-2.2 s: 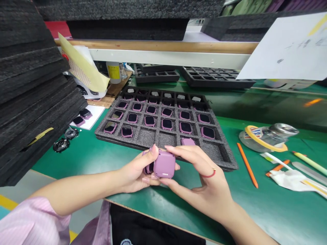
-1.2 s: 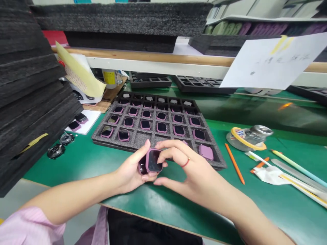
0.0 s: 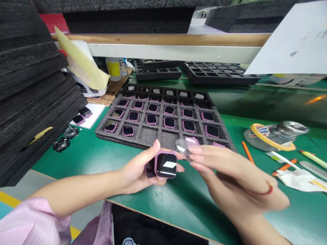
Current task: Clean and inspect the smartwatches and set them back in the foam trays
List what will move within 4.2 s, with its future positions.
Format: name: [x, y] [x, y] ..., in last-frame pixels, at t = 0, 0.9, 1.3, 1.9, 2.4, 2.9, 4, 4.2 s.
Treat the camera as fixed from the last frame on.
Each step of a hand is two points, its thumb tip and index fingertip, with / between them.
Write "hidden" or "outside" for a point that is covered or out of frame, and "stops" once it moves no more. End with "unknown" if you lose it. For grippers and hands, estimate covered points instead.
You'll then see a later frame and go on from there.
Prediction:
purple smartwatch: [166, 165] [168, 169] [165, 167] [170, 140] stops
purple smartwatch: [151, 167] [150, 168] [149, 168] [162, 172] [164, 163] [165, 161] [165, 166] [166, 169]
left hand: [163, 138]/[183, 160] [165, 141]/[174, 169] [164, 138]/[175, 170] [174, 148]/[173, 177] [164, 138]/[175, 161] [164, 137]/[180, 157] [166, 142]/[175, 165] [164, 139]/[175, 161]
right hand: [191, 162]/[190, 157] [158, 176]/[163, 153] [162, 175]/[164, 150] [173, 143]/[170, 132] [163, 171]/[167, 170] [215, 136]/[217, 145] [160, 181]/[163, 158] [159, 178]/[166, 154]

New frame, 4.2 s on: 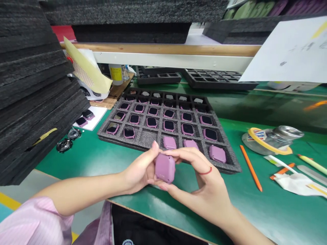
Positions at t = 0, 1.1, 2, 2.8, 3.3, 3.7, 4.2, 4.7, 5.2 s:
purple smartwatch: [165, 168] [147, 137] stops
purple smartwatch: [188, 129] hidden [186, 126] [195, 129] [170, 163] [187, 173] stops
purple smartwatch: [211, 134] [211, 134] hidden [191, 127] [160, 167] [180, 173] stops
purple smartwatch: [129, 133] hidden [128, 132] [156, 148] [155, 160] [170, 168] stops
purple smartwatch: [112, 129] hidden hidden hidden [150, 154] [162, 165] stops
left hand: [163, 141]/[174, 162] [133, 137]/[132, 141] [132, 128]/[128, 131] [169, 144]/[167, 145] [168, 143]/[174, 153] [171, 148]/[178, 161] [187, 194]/[183, 169] [177, 184]/[181, 157] [180, 194]/[187, 168]
right hand: [159, 178]/[165, 155] [158, 131]/[155, 124] [187, 132]/[179, 123] [185, 132]/[189, 119] [159, 166]/[157, 140] [159, 172]/[164, 147] [158, 180]/[166, 153] [160, 177]/[166, 153] [159, 179]/[170, 149]

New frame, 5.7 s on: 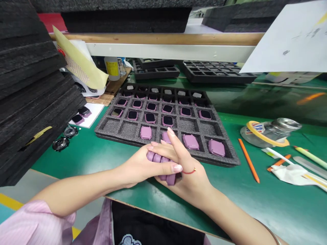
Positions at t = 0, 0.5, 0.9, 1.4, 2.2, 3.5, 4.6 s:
purple smartwatch: [171, 176] [178, 170] [178, 166] [180, 170] [186, 167] [182, 170] [179, 171]
purple smartwatch: [164, 163] [169, 167] [170, 164] [173, 169] [178, 163] [174, 165] [171, 169]
purple smartwatch: [157, 159] [161, 164] [161, 164] [165, 169] [170, 159] [165, 161] [161, 169]
purple smartwatch: [151, 156] [153, 161] [152, 164] [156, 171] [161, 157] [157, 160] [152, 170]
left hand: [192, 171]/[176, 176] [187, 193]/[184, 164] [185, 187]/[176, 155] [181, 184]/[188, 154] [184, 173]/[184, 161] [182, 174]/[175, 155] [177, 179]/[179, 159]
right hand: [153, 168]/[170, 131] [153, 177]/[173, 130] [194, 186]/[181, 123] [159, 184]/[155, 133] [158, 167]/[184, 123] [155, 171]/[179, 126] [188, 142]/[165, 129]

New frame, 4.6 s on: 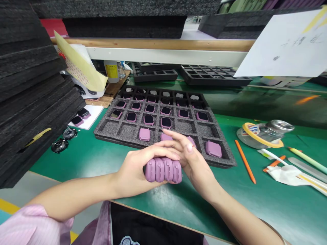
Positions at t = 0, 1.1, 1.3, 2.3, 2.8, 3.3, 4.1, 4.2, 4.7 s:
purple smartwatch: [177, 171] [181, 169] [176, 170] [165, 161] [163, 161] [163, 161] [163, 158] [163, 162] [162, 159]
purple smartwatch: [169, 170] [173, 166] [170, 166] [153, 161] [150, 162] [151, 162] [154, 161] [156, 163] [150, 161]
purple smartwatch: [159, 170] [164, 163] [162, 163] [148, 161] [145, 162] [146, 162] [148, 161] [150, 161] [145, 162]
purple smartwatch: [151, 171] [156, 161] [154, 162] [143, 160] [141, 162] [141, 161] [143, 158] [144, 157] [141, 162]
clear protective film: hidden hidden hidden [165, 133] [161, 138] [173, 124] hidden hidden hidden
left hand: [174, 180]/[177, 160] [184, 196]/[167, 134] [185, 193]/[167, 136] [155, 146]/[176, 154] [153, 139]/[177, 160] [154, 143]/[174, 152] [157, 145]/[166, 150] [161, 150]/[167, 151] [155, 137]/[170, 157]
right hand: [185, 143]/[163, 131] [154, 173]/[180, 124] [153, 172]/[173, 129] [160, 178]/[172, 140] [157, 174]/[164, 145] [169, 168]/[183, 130] [165, 171]/[161, 164] [156, 173]/[160, 148] [159, 168]/[163, 144]

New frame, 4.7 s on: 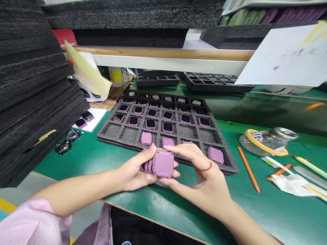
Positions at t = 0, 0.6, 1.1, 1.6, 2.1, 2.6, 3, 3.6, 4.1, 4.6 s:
purple smartwatch: [163, 163] [186, 130] stops
purple smartwatch: [151, 165] [157, 163] [161, 161] [161, 162] [161, 163] [161, 162] [164, 165] [190, 135] [197, 136] [205, 136]
purple smartwatch: [147, 165] [151, 164] [151, 163] [149, 164] [149, 164] [149, 164] [150, 162] [152, 158] [161, 163] [161, 165]
purple smartwatch: [143, 165] [146, 165] [146, 165] [144, 165] [144, 166] [144, 166] [145, 165] [146, 162] [149, 166] [149, 170]
clear protective film: hidden hidden hidden [196, 136] [177, 150] [162, 162] hidden hidden hidden hidden
left hand: [157, 141]/[172, 162] [163, 146]/[167, 157] [162, 142]/[166, 160] [159, 142]/[172, 158] [159, 142]/[171, 156] [160, 141]/[168, 162] [159, 141]/[164, 164] [163, 151]/[161, 151] [163, 142]/[174, 161] [163, 141]/[173, 164]
right hand: [161, 172]/[165, 148] [191, 132]/[188, 125] [160, 168]/[165, 168] [210, 134]/[212, 142] [182, 161]/[180, 158] [165, 176]/[159, 170] [160, 175]/[165, 152] [185, 141]/[188, 129] [187, 145]/[188, 140] [156, 177]/[160, 165]

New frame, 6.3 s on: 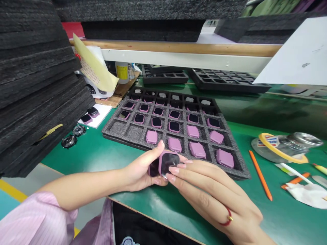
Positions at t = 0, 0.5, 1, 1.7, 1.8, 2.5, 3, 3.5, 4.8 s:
purple smartwatch: [169, 165] [173, 168] [172, 136] [134, 132] stops
purple smartwatch: [154, 168] [156, 167] [165, 176] [169, 178] [169, 170] [167, 161] [169, 164] [169, 164] [167, 167]
left hand: [169, 139]/[184, 164] [171, 142]/[178, 167] [202, 196]/[183, 188] [175, 151]/[188, 185] [172, 145]/[184, 170] [167, 138]/[179, 159] [168, 139]/[188, 161] [166, 139]/[183, 164] [168, 140]/[174, 158]
right hand: [181, 186]/[171, 176] [164, 175]/[170, 153] [164, 141]/[168, 131] [174, 134]/[162, 136] [177, 150]/[171, 145] [166, 170]/[170, 171] [222, 139]/[226, 143] [183, 175]/[179, 169] [160, 178]/[170, 153]

